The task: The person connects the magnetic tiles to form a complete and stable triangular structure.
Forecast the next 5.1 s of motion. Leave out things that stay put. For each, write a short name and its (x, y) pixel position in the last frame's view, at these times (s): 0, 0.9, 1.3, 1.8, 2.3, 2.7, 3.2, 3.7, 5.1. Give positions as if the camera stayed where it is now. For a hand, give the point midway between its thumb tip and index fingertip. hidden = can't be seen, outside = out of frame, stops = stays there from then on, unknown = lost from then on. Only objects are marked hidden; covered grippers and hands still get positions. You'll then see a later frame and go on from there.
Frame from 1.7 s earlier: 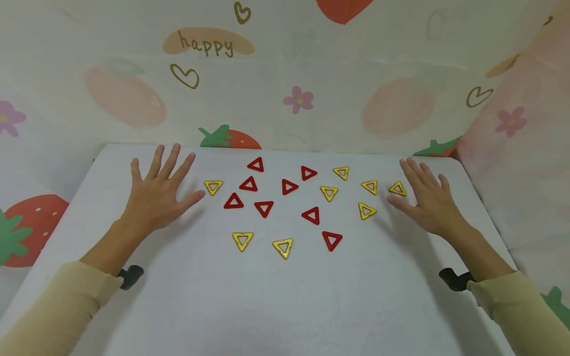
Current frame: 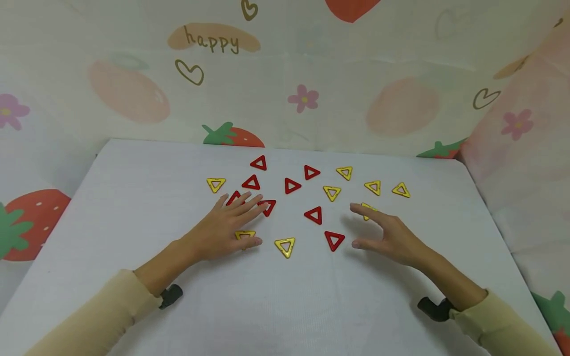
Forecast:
red triangular magnetic tile: (334, 240) (334, 240) (334, 240) (334, 240) (334, 240) (332, 240) (327, 243) (320, 245) (304, 245)
left hand: (262, 220) (273, 236) (276, 239) (278, 239) (281, 239) stops
right hand: (343, 222) (334, 229) (332, 232) (331, 235) (330, 235) (328, 236) (322, 239) (316, 241) (301, 242)

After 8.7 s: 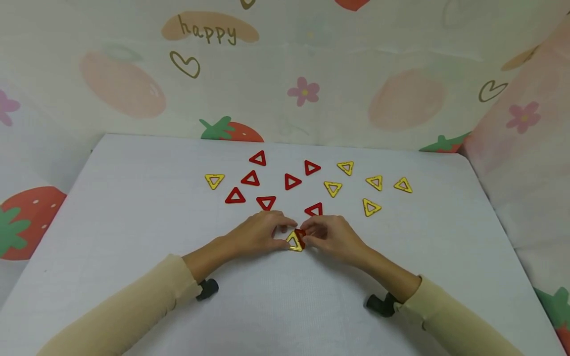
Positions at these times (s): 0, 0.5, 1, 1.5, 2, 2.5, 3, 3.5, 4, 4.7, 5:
red triangular magnetic tile: (300, 238) (300, 238) (299, 237) (296, 236) (295, 239) (290, 234) (291, 233) stops
red triangular magnetic tile: (315, 211) (315, 211) (315, 211) (315, 211) (315, 211) (315, 211) (315, 211) (316, 212) (317, 217) (318, 228) (318, 231)
right hand: (297, 233) (297, 233) (298, 241) (299, 239) (315, 209) (317, 206) (315, 207) (312, 209) (313, 214) (315, 224) (317, 229)

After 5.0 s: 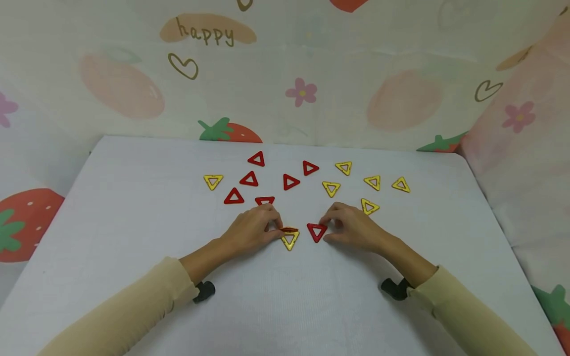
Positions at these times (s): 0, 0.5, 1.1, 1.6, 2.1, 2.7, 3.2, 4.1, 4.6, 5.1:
red triangular magnetic tile: (317, 231) (315, 235) (312, 238) (309, 241) (307, 241) stops
right hand: (315, 229) (314, 231) (311, 235) (310, 237) (308, 238) stops

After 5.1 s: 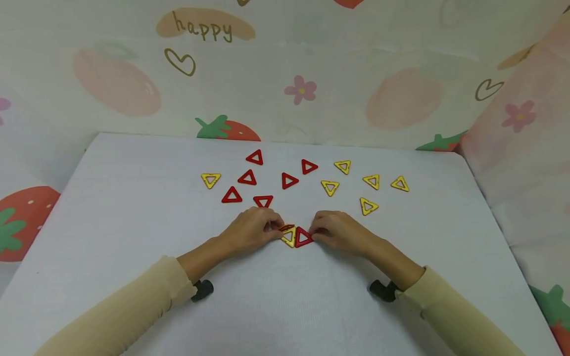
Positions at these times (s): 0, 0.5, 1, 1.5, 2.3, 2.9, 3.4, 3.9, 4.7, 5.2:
right hand: (305, 234) (304, 234) (304, 232) (304, 231) (299, 230) (296, 230) stops

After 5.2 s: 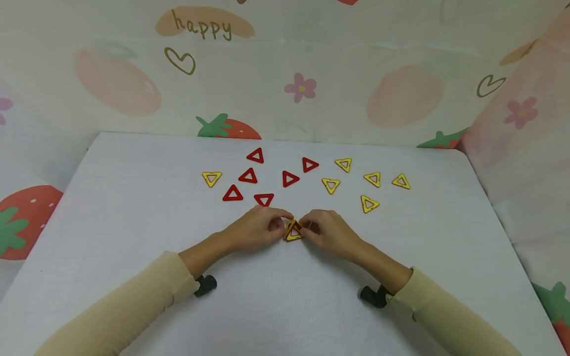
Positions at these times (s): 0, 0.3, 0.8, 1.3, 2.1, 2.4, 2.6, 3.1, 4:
yellow triangular magnetic tile: (369, 204) (369, 204) (369, 204) (369, 204) (369, 204) (369, 204) (369, 204) (369, 203) (355, 209)
right hand: (294, 227) (294, 227) (295, 227) (319, 209) (364, 199) (365, 202) (364, 202) (362, 203) (348, 207)

